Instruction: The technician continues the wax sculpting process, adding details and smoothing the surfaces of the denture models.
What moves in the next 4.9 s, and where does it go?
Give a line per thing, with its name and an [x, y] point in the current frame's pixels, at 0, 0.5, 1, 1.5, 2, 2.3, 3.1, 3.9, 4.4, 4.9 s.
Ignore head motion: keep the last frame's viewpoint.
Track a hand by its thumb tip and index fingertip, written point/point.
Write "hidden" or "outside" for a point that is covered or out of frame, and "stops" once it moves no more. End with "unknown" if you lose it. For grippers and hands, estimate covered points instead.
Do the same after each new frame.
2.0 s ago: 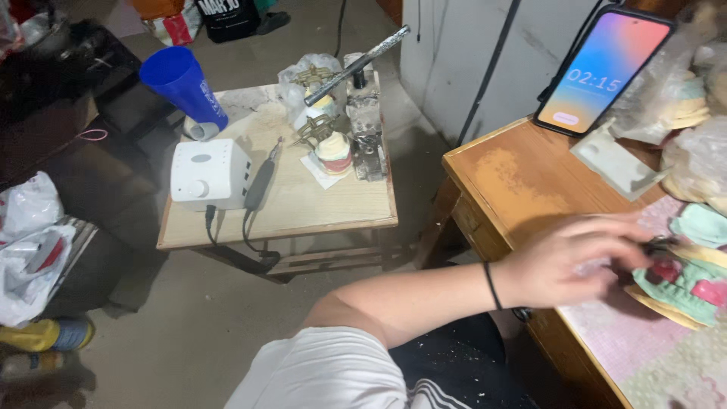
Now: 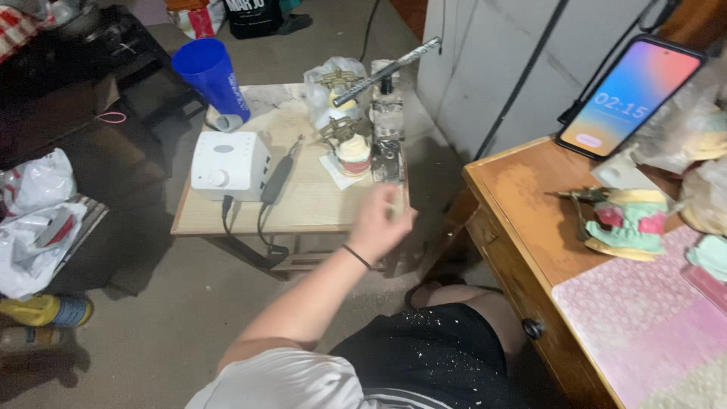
articulator with green casts and upper denture: [350, 151] [355, 142] [327, 143] [646, 326] outside outside outside outside outside outside
pink wax lower denture: [357, 169] [344, 163] [330, 155] [636, 325] outside outside outside outside outside outside
left hand: [414, 212]/[402, 191] [371, 173]/[355, 130] [356, 169]/[311, 125] [620, 383]/[647, 257] outside outside outside/[717, 345] outside outside outside

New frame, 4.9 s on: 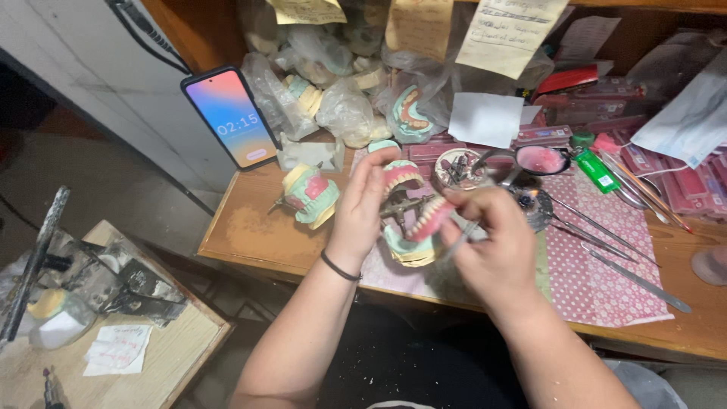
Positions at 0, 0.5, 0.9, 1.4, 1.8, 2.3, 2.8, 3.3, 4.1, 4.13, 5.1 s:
pink wax lower denture: [429, 218] [556, 255] [594, 252] [589, 269] [584, 255] [561, 257] [575, 253] [580, 255] [578, 261] [579, 261] [578, 255]
double-ended metal wax carver: [462, 239] [680, 271] outside outside outside [684, 200] outside stops
flat-handled metal scalpel: [640, 279] [640, 279] [640, 279] [640, 279] [640, 279] [640, 279] [674, 271] [710, 261] [677, 249] [679, 248] [670, 250]
left hand: [381, 167]/[400, 152] [501, 276]/[492, 239] [467, 247]/[465, 231] [560, 282]/[555, 254] [574, 271]/[573, 264] [552, 244]/[558, 252] [559, 256]/[558, 250] [565, 273]/[579, 246] [569, 274]/[583, 243] [569, 273]/[583, 242] [564, 270]/[577, 240]
right hand: [437, 217]/[465, 221] [570, 253]/[610, 269] [609, 262]/[667, 277] [602, 271]/[652, 291] [630, 256]/[648, 245] [631, 228]/[645, 228] [655, 295]/[638, 277] [655, 291]/[645, 272] [570, 277]/[608, 284] [572, 275]/[609, 285] [570, 268]/[602, 287]

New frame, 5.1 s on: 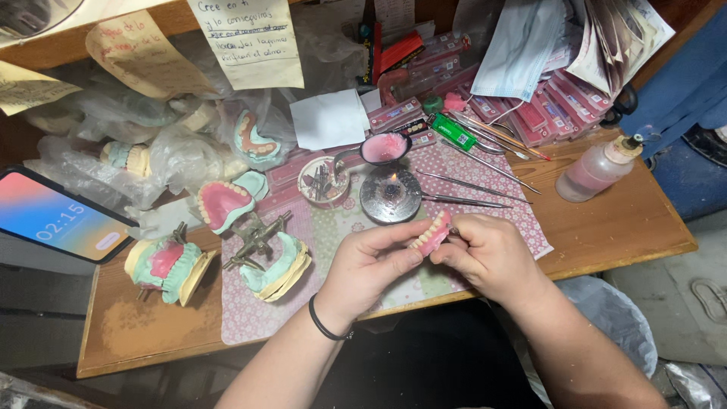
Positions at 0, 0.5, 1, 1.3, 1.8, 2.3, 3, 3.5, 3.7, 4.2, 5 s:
flat-handled metal scalpel: [453, 232] [448, 233] hidden hidden hidden [445, 240] [437, 246] [448, 228] [445, 227] [447, 231] [440, 237]
left hand: [424, 255]/[427, 220] [423, 254]/[424, 219] [428, 253]/[429, 213] [430, 263]/[436, 235] [432, 260]/[436, 235] [427, 255]/[435, 241] [425, 250]/[429, 239] [427, 252]/[430, 234] [427, 248]/[430, 231] [425, 245]/[429, 229] [419, 240]/[420, 224]
right hand: [429, 251]/[468, 254] [426, 247]/[464, 255] [439, 234]/[455, 260] [446, 227]/[467, 269] [427, 260]/[460, 259] [431, 253]/[459, 264] [418, 265]/[456, 268] [421, 275]/[460, 257] [418, 272]/[459, 258] [420, 269]/[468, 265] [412, 259]/[460, 264]

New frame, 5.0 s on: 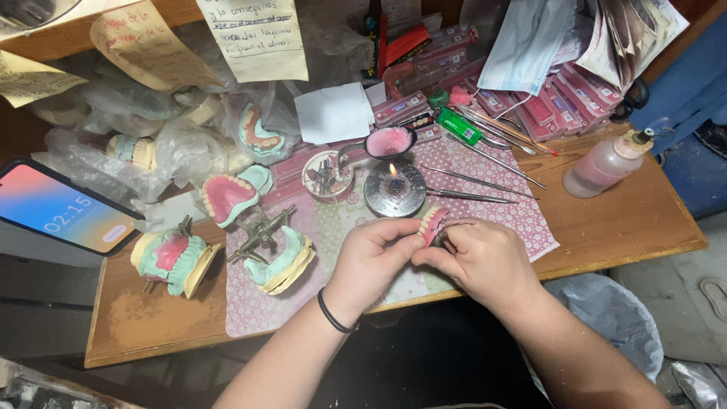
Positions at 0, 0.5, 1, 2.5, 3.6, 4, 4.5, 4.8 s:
pink wax lower denture: [432, 225] [448, 235] [431, 249] [424, 256] [424, 254] [421, 250] [413, 242] [404, 241]
flat-handled metal scalpel: [443, 232] [445, 237] [446, 242] [442, 257] [443, 257] [439, 257] [441, 247] [488, 241]
left hand: [422, 235]/[424, 219] [421, 244]/[432, 228] [420, 247]/[436, 215] [419, 238]/[439, 230] [420, 242]/[438, 231] [412, 238]/[431, 227] [406, 232]/[420, 216] [402, 234]/[411, 214]
right hand: [415, 254]/[464, 260] [430, 269]/[483, 265] [427, 261]/[469, 261] [413, 280]/[461, 268] [415, 284]/[460, 266] [410, 276]/[455, 267] [428, 257]/[462, 267] [459, 253]/[510, 251]

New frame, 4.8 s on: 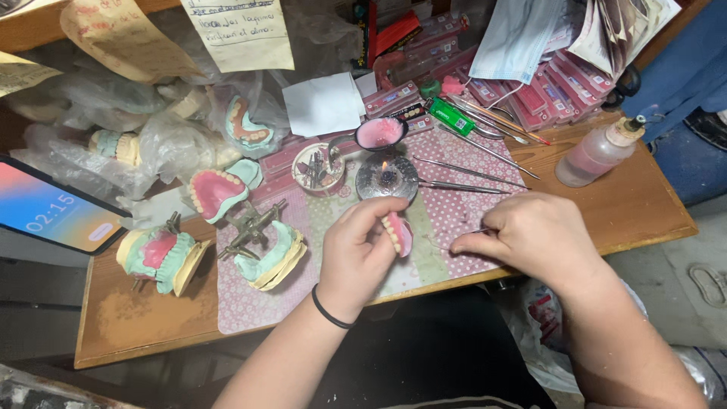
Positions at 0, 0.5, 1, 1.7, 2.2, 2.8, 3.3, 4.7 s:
pink wax lower denture: [398, 233] [380, 218] [387, 222] [410, 235] [404, 244] [395, 241] [396, 233] [408, 211]
flat-handled metal scalpel: [483, 232] [482, 224] [437, 258] outside [541, 198] [520, 181] hidden [558, 211]
plastic alcohol torch bottle with pink liquid: [598, 153] [598, 153] [598, 153] [598, 153] [598, 153] [598, 153] [598, 153] [470, 254]
left hand: [396, 227]/[405, 206] [380, 216]/[371, 195] [382, 216]/[374, 196] [411, 238]/[401, 212] [409, 245]/[400, 224] [399, 247]/[392, 221] [407, 247]/[400, 215] [413, 241]/[405, 184]
right hand: [453, 245]/[505, 241] [491, 232]/[498, 239] [444, 246]/[448, 257] outside [569, 214]/[570, 207] [539, 194]/[532, 187] [502, 205]/[500, 207] [461, 277]/[479, 229]

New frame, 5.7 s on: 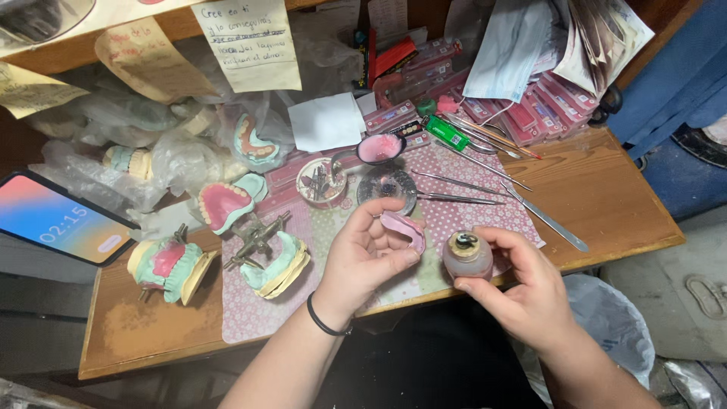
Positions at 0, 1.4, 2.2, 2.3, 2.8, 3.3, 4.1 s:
plastic alcohol torch bottle with pink liquid: [468, 258] [459, 268] [463, 269] [461, 269] [471, 264] [595, 174] [576, 173]
left hand: [416, 258]/[401, 208] [411, 251]/[387, 232] [396, 240]/[379, 216] [394, 238]/[385, 214] [383, 231]/[382, 211] [388, 233]/[384, 213] [419, 252]/[402, 222]
right hand: [460, 282]/[480, 234] [449, 293]/[467, 247] [453, 292]/[471, 248] [453, 293]/[470, 248] [465, 288]/[480, 245] [579, 188]/[616, 152] [416, 255]/[416, 230]

